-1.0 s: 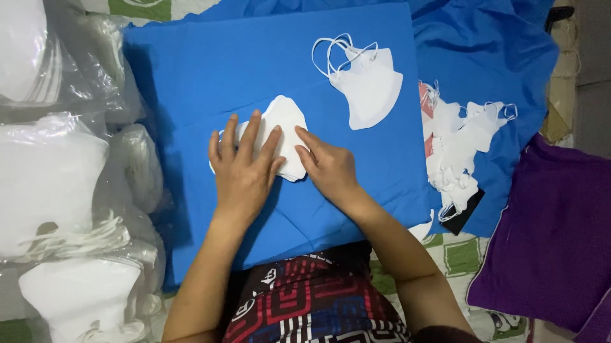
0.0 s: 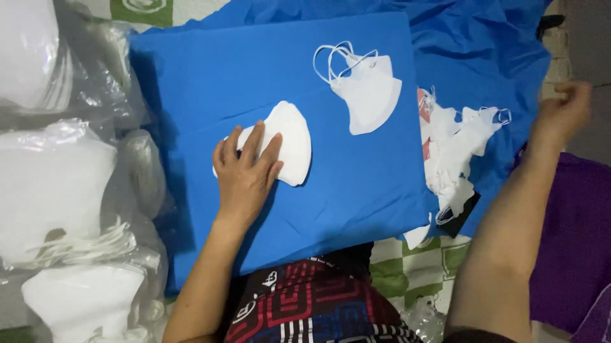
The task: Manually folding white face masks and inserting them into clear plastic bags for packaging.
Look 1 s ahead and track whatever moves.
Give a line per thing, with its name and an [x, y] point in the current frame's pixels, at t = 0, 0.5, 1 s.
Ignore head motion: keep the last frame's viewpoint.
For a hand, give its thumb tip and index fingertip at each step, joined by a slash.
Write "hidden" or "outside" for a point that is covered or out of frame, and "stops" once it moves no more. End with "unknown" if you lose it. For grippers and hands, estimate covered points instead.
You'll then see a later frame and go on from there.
left hand: [280, 159]/[277, 137] [282, 171]/[284, 149] [292, 175]/[298, 157]
right hand: [552, 96]/[564, 83] [376, 120]/[402, 84] [378, 122]/[375, 116]

